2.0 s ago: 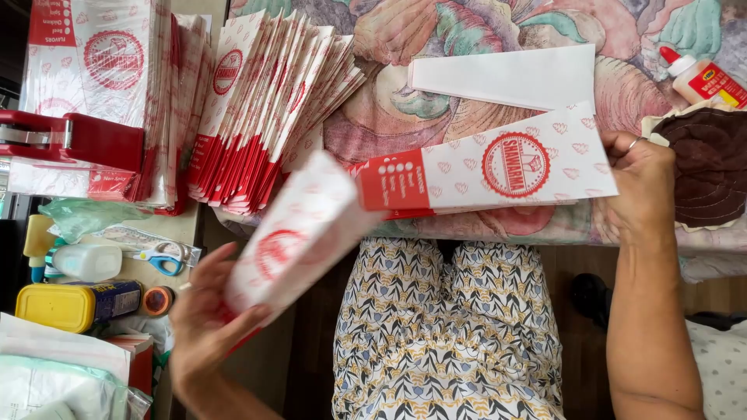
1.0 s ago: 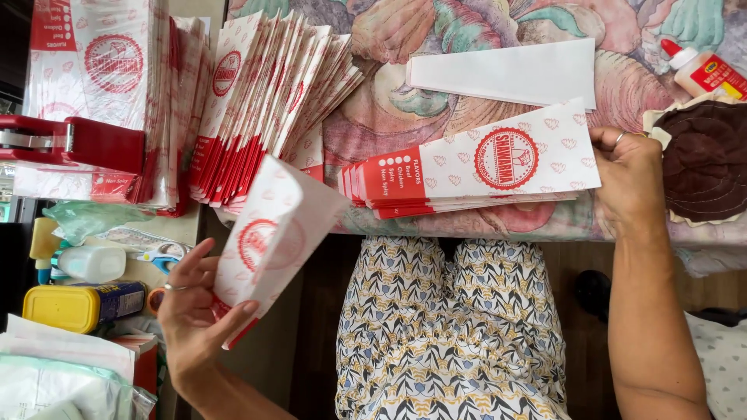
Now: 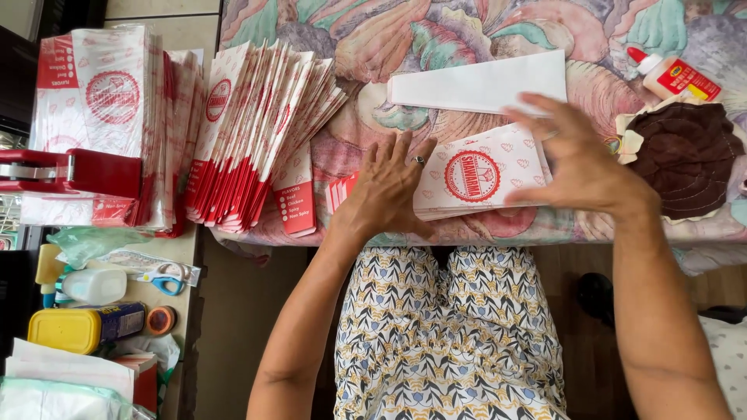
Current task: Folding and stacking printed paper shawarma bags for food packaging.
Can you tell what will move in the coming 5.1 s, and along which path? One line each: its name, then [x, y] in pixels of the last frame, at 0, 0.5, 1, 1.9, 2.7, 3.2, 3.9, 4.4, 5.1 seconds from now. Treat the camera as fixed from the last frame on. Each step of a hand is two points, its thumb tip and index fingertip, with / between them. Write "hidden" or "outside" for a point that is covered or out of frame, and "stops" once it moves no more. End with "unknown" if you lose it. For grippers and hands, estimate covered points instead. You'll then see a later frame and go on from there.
red and white shawarma paper bag bunch: [215, 126] [215, 126] [215, 126] [200, 123] [437, 214] [436, 238] [424, 246] [246, 258] [418, 245]
red and white shawarma paper bag: hidden hidden hidden hidden hidden hidden [515, 215] [456, 176] [453, 166]
left hand: [435, 244]/[432, 137] [389, 209]/[417, 148] [439, 198]/[427, 150] [238, 138]/[221, 109] [401, 250]/[401, 237] [416, 298]/[393, 222] [388, 297]/[379, 221] [236, 317]/[187, 255] [376, 309]/[358, 224]
right hand: [511, 211]/[504, 113] [500, 221]/[454, 143] [447, 194]/[435, 150] [470, 206]/[474, 139] [509, 171]/[475, 138] [527, 177]/[491, 171] [512, 199]/[511, 182] [549, 149]/[549, 147] [494, 205]/[491, 192]

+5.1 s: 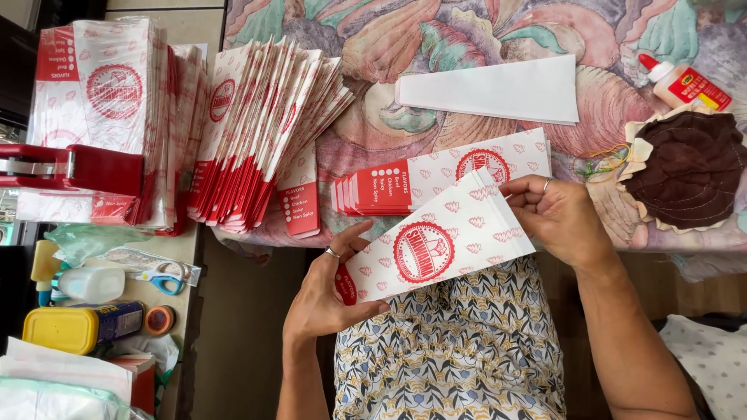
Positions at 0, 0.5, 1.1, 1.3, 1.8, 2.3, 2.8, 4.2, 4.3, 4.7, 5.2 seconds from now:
red and white shawarma paper bag bunch: [426, 249] [267, 268] [425, 251] [411, 255] [279, 277] [420, 257] [366, 258] [278, 265] [260, 266] [412, 259] [408, 261]
red and white shawarma paper bag: hidden [464, 183] [453, 171] [453, 171] hidden hidden hidden hidden hidden hidden hidden
red and white shawarma paper bag: hidden hidden hidden [501, 214] [467, 178] [467, 178] [467, 178] hidden hidden hidden hidden
red and white shawarma paper bag: hidden hidden hidden hidden hidden hidden hidden [469, 183] [469, 177] [453, 174] [453, 174]
left hand: [382, 312]/[365, 226] [250, 326]/[209, 264] [386, 309]/[368, 232] [373, 314]/[358, 234] [255, 341]/[219, 276] [378, 310]/[365, 235] [317, 318]/[299, 252] [263, 325]/[224, 264] [246, 330]/[203, 271] [375, 318]/[361, 241] [372, 310]/[358, 241]
right hand: [501, 209]/[499, 196] [555, 170]/[557, 159] [495, 215]/[492, 194] [504, 210]/[503, 191] [586, 156]/[582, 144] [495, 219]/[494, 202] [506, 192]/[503, 177] [563, 156]/[564, 148] [563, 153]/[561, 147] [475, 235]/[476, 208] [501, 209]/[501, 197]

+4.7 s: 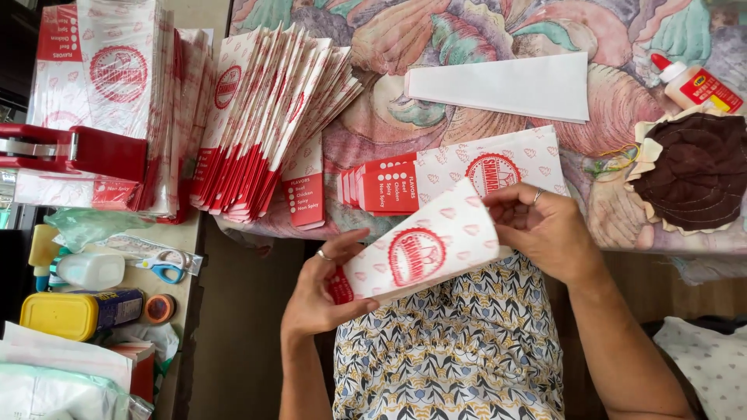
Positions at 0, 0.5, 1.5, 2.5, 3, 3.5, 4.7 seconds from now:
red and white shawarma paper bag bunch: [418, 253] [414, 255] [418, 250] [424, 156] [483, 160] [457, 153] hidden
red and white shawarma paper bag: hidden [507, 214] [467, 165] [467, 165] hidden hidden hidden
red and white shawarma paper bag: hidden hidden hidden [695, 192] [695, 208] [547, 175] [249, 196]
red and white shawarma paper bag: hidden hidden hidden [699, 219] hidden hidden [492, 171]
left hand: [379, 312]/[367, 234] [376, 304]/[364, 234] [374, 306]/[358, 229] [371, 231]/[370, 128] [453, 206]/[472, 123] [393, 287]/[422, 131] [223, 251]/[201, 206]
right hand: [481, 232]/[483, 204] [508, 206]/[509, 193] [490, 215]/[484, 195] [721, 165]/[729, 134] [657, 219]/[658, 198] [596, 158]/[587, 139] [582, 149]/[593, 144]

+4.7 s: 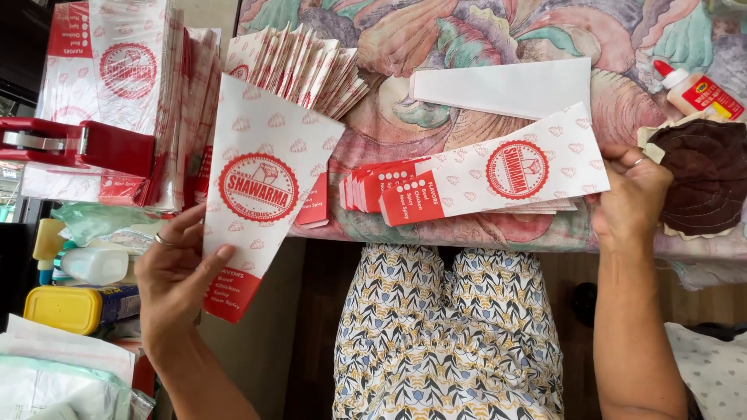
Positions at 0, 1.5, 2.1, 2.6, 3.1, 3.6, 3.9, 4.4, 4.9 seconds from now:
red and white shawarma paper bag: [257, 196] [468, 182] [454, 180] stops
red and white shawarma paper bag bunch: hidden [226, 112] [226, 112] [226, 112] [246, 118] [460, 217] [474, 235] [457, 235] [462, 235]
left hand: [230, 250]/[209, 204] [418, 218]/[430, 175] [457, 204]/[447, 155] [392, 164]/[378, 120] [253, 142]/[249, 149] [425, 264]/[426, 250] [432, 288]/[418, 212] [407, 264]/[399, 217] [439, 295]/[410, 212]
right hand: [587, 155]/[597, 151] [518, 225]/[483, 139] [462, 204]/[454, 156] [494, 208]/[505, 145] [549, 195]/[555, 128] [525, 196]/[499, 139] [536, 207]/[506, 156] [558, 192]/[534, 175] [517, 213]/[541, 166]

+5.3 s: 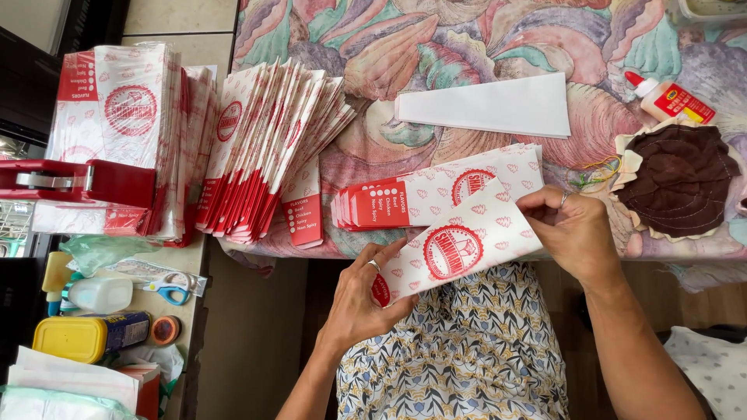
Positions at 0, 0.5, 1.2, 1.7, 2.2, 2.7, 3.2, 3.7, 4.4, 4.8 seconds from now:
red and white shawarma paper bag bunch: [453, 249] [423, 252] [383, 246] [427, 249] [317, 266] [385, 258] [403, 258] [251, 277] [397, 264] [391, 264]
red and white shawarma paper bag: hidden [501, 214] [436, 195] [436, 195] hidden hidden hidden hidden hidden hidden
red and white shawarma paper bag: hidden hidden hidden hidden [468, 204] [446, 184] [446, 184] hidden hidden hidden
red and white shawarma paper bag: hidden hidden hidden hidden hidden hidden [492, 203] [466, 187] [442, 182] [442, 182]
left hand: [412, 296]/[405, 238] [387, 301]/[370, 238] [346, 301]/[334, 247] [383, 303]/[371, 238] [290, 323]/[268, 271] [344, 311]/[331, 254] [366, 305]/[351, 249] [231, 350]/[192, 301] [361, 317]/[346, 253] [358, 311]/[341, 249]
right hand: [517, 214]/[516, 207] [510, 210]/[510, 195] [509, 200]/[512, 187] [500, 209]/[499, 190] [541, 181]/[545, 160] [479, 236]/[478, 204] [501, 212]/[502, 205] [552, 172]/[558, 160] [493, 225]/[492, 210] [505, 215]/[503, 189]

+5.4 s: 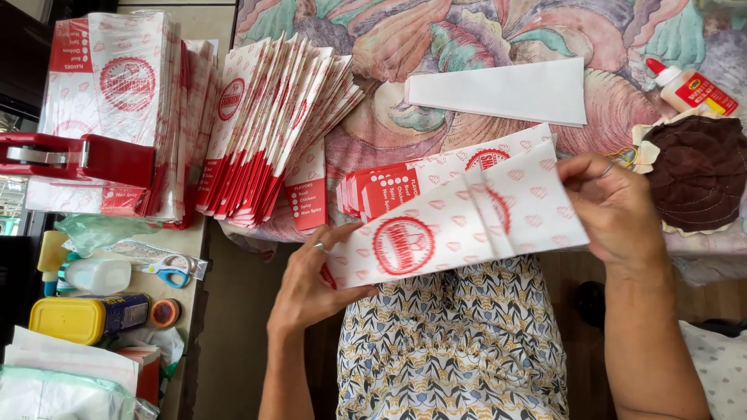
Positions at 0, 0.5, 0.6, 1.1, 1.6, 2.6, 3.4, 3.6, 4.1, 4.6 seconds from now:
red and white shawarma paper bag bunch: [406, 245] [258, 256] [305, 250] [425, 247] [407, 254] [436, 247] [296, 218] [439, 215] [476, 179] [468, 181]
red and white shawarma paper bag: [525, 204] [460, 169] [460, 169] [460, 169] [460, 169] hidden hidden hidden hidden hidden
red and white shawarma paper bag: hidden hidden hidden hidden [515, 221] [460, 174] hidden hidden hidden hidden
red and white shawarma paper bag: hidden hidden hidden hidden hidden [535, 223] [458, 167] [458, 167] hidden hidden
left hand: [375, 291]/[357, 225] [259, 333]/[211, 275] [296, 327]/[255, 261] [387, 294]/[373, 237] [374, 296]/[363, 235] [394, 294]/[389, 224] [295, 289]/[264, 241] [392, 266]/[381, 197] [425, 231]/[413, 152] [414, 215]/[431, 138]
right hand: [552, 193]/[559, 176] [567, 153]/[566, 148] [587, 147]/[583, 133] [518, 208]/[504, 198] [521, 198]/[523, 183] [499, 212]/[501, 211] [592, 142]/[595, 126] [542, 202]/[531, 169] [588, 157]/[585, 142] [502, 220]/[481, 139]

